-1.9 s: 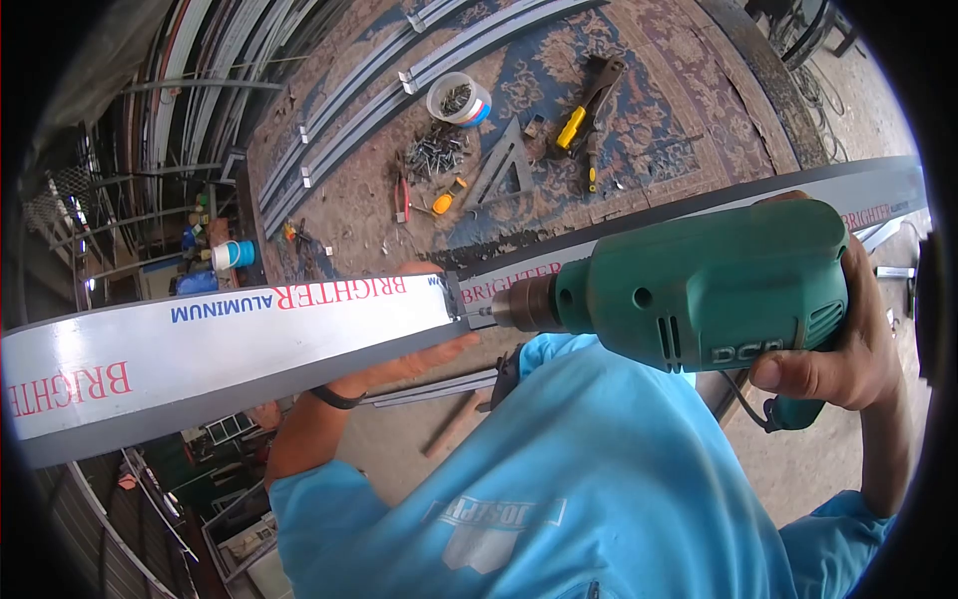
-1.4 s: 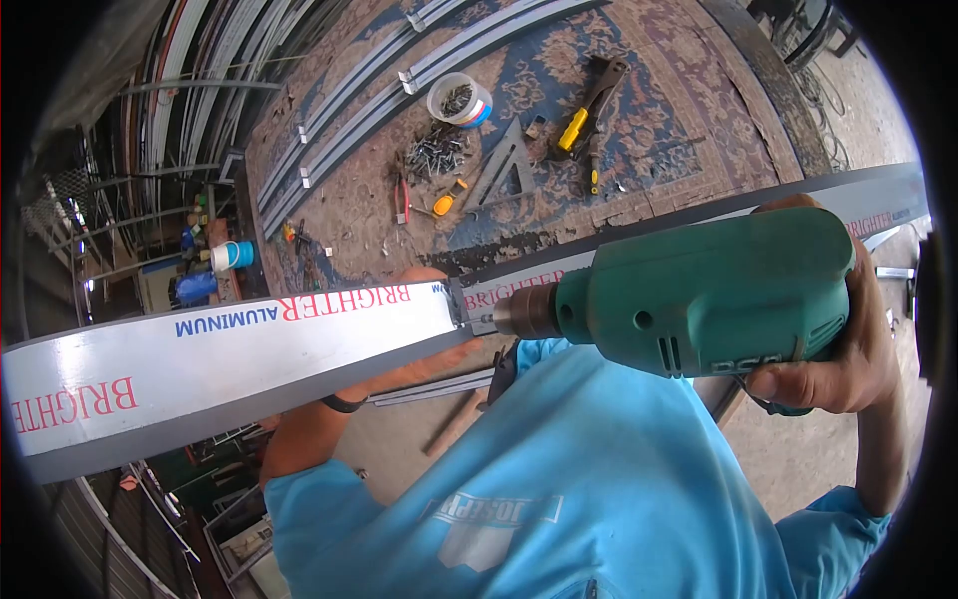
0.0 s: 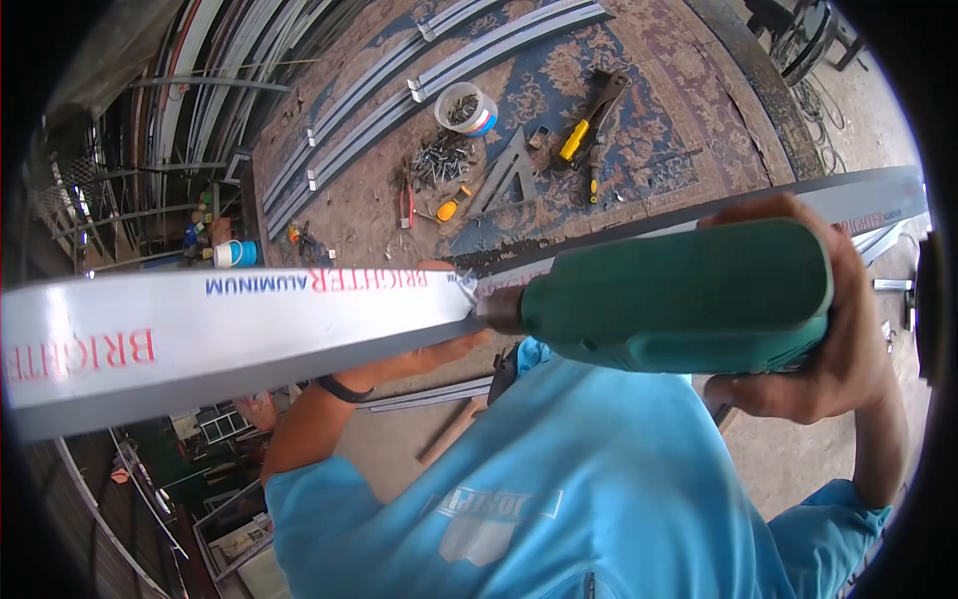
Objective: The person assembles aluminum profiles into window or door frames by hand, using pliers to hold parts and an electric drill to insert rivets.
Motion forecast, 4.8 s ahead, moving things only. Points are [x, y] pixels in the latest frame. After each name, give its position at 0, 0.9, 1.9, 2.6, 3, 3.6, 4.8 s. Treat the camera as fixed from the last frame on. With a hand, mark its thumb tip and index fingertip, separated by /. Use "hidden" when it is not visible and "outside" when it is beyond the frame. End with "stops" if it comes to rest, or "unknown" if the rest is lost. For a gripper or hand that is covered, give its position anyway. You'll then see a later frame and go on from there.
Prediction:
green electric drill: [681, 299] [726, 318] [706, 143] [698, 134] stops
hand riveter with yellow grip: [591, 120] [591, 120] [591, 120] [570, 124] [561, 128] [667, 328] [743, 439]
assembled aluminum frame: [467, 299] [457, 293] [495, 297] [484, 299] stops
left hand: [478, 344]/[467, 302] [476, 338]/[461, 290] [403, 393]/[357, 323] [422, 221]/[419, 218] [416, 204]/[415, 206] [487, 343]/[493, 331] [801, 338]/[802, 318]
right hand: [731, 413]/[716, 239] [756, 396]/[805, 157] [719, 166]/[712, 161] [563, 130]/[613, 117] [583, 142]/[595, 142] [693, 321]/[693, 325] [754, 420]/[763, 373]

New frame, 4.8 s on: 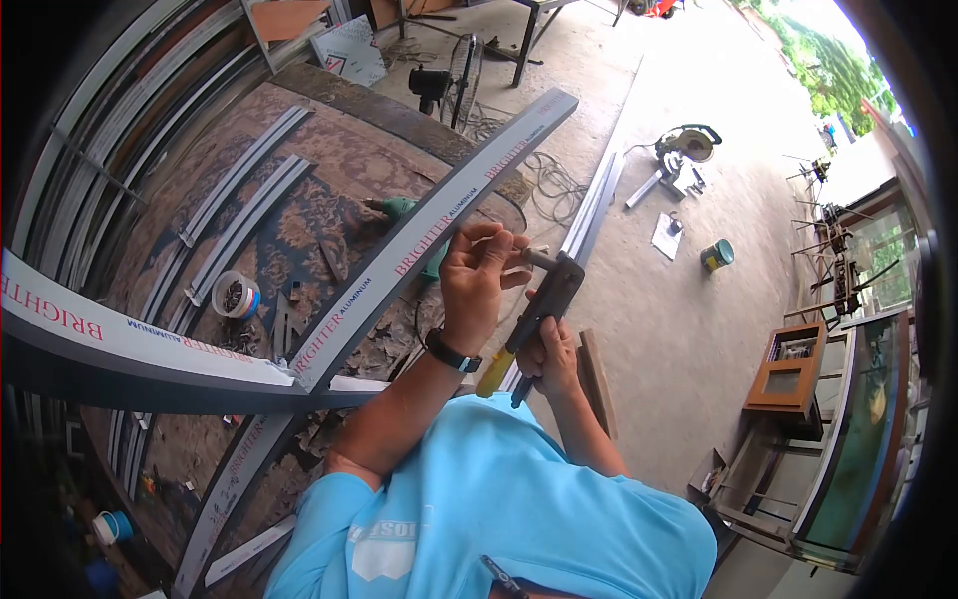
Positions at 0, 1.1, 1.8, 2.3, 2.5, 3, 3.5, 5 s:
hand riveter with yellow grip: [536, 319] [523, 277] [334, 359] [331, 382] [325, 401] [344, 402] [343, 426] [347, 406]
assembled aluminum frame: [304, 382] [304, 382] [305, 387] [304, 379] [307, 376] [312, 373] [314, 364] [324, 368]
left hand: [504, 236]/[499, 229] [526, 360]/[534, 292] [312, 416]/[284, 394] [308, 407]/[286, 392] [303, 407]/[281, 391] stops
right hand: [550, 319]/[530, 295] [570, 284]/[522, 267] [378, 382]/[382, 383] [361, 389]/[380, 401] [390, 396]/[378, 421] [430, 421]/[414, 395] [434, 419]/[397, 418] [475, 366]/[425, 328]

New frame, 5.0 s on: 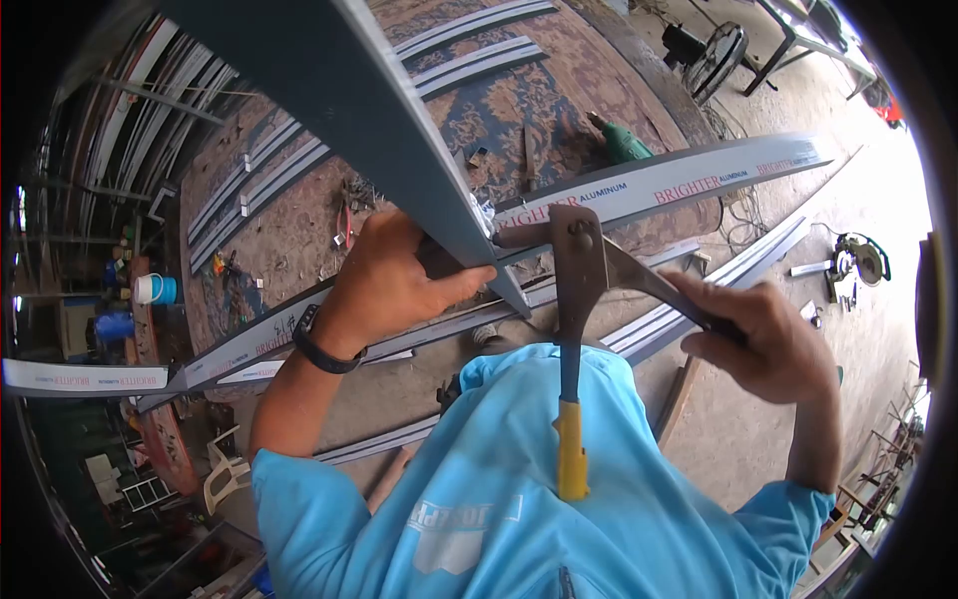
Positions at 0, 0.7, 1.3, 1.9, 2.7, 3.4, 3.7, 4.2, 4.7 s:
hand riveter with yellow grip: [581, 307] [582, 296] [572, 309] [584, 274] [680, 279] [589, 237] [478, 162] [453, 175] [446, 184]
assembled aluminum frame: [485, 243] [475, 235] [473, 237] [468, 234] [477, 237] [450, 257] stops
left hand: [479, 269]/[467, 235] [477, 267]/[464, 231] [479, 268]/[466, 233] [480, 269]/[467, 234] [474, 278]/[455, 230] [478, 376]/[419, 381] [424, 318]/[407, 341] [435, 199]/[439, 202] [392, 184]/[410, 188]
right hand: [682, 339]/[661, 271] [588, 390]/[590, 377] [606, 382]/[557, 371] [666, 343]/[639, 273] [666, 348]/[666, 324] [580, 247]/[590, 244] [523, 211]/[515, 198] [451, 215]/[452, 190] [454, 213]/[457, 213]

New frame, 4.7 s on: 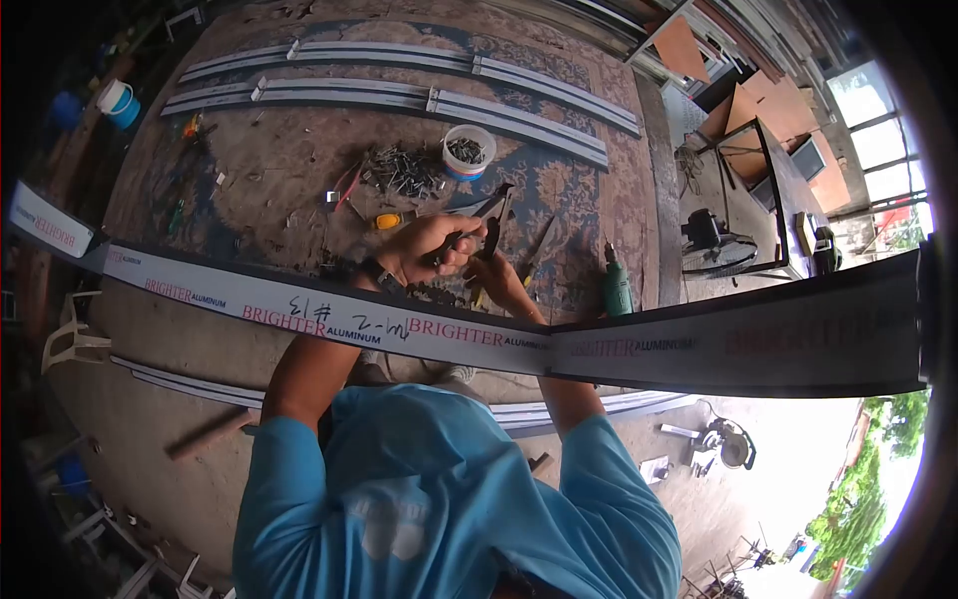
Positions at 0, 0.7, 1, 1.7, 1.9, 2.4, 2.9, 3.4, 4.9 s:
assembled aluminum frame: [457, 338] [382, 293] [375, 352] [361, 329] [336, 326] [220, 457] [167, 430] [142, 376] hidden
left hand: [472, 218]/[483, 234] [450, 269]/[431, 263] [276, 334]/[270, 323] [206, 294]/[209, 287] [188, 293]/[191, 285] unknown
right hand: [471, 261]/[469, 260] [541, 354]/[547, 345] [485, 395]/[507, 389] [507, 350]/[504, 341] [510, 353]/[509, 345] [730, 418]/[646, 342] [313, 124]/[357, 184] [101, 100]/[164, 95] unknown

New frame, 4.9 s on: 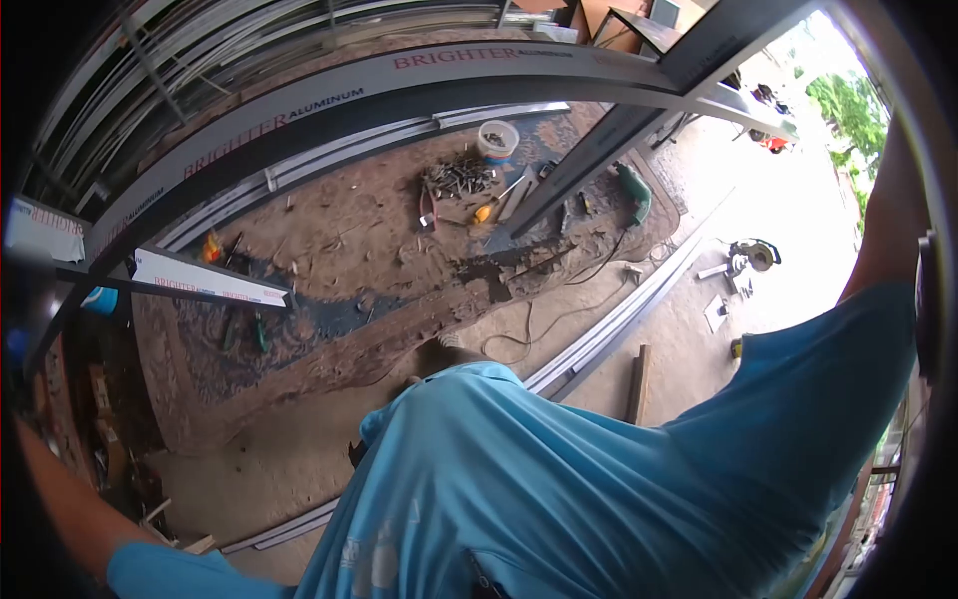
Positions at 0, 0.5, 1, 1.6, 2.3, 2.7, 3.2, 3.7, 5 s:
assembled aluminum frame: hidden hidden outside outside outside outside outside outside [423, 2]

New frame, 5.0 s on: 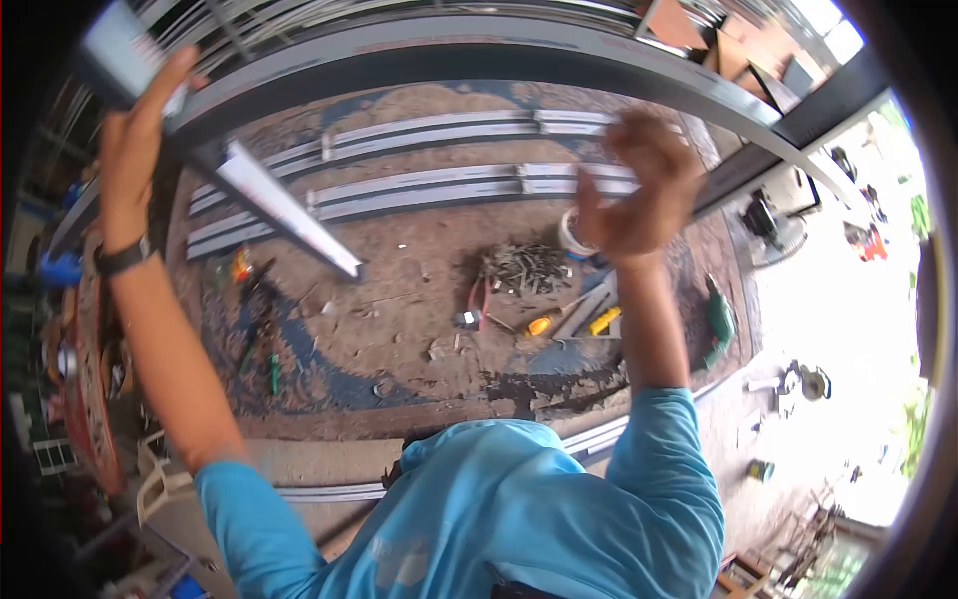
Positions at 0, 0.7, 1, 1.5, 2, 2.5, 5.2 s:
assembled aluminum frame: [509, 52] [570, 105] [402, 77] [287, 73] [324, 75] [341, 79] hidden
long aluminum profile with brackets: [457, 195] [420, 210] [442, 191] [419, 183] hidden hidden hidden
left hand: [180, 67]/[192, 67] [130, 111]/[133, 93] [166, 95]/[176, 52] [191, 30]/[187, 57] [194, 36]/[189, 56] [174, 71]/[175, 71] unknown
right hand: [589, 156]/[612, 124] [523, 192]/[529, 185] [523, 177]/[526, 171] [448, 189]/[455, 149] [452, 181]/[456, 154] [449, 164]/[452, 136] unknown

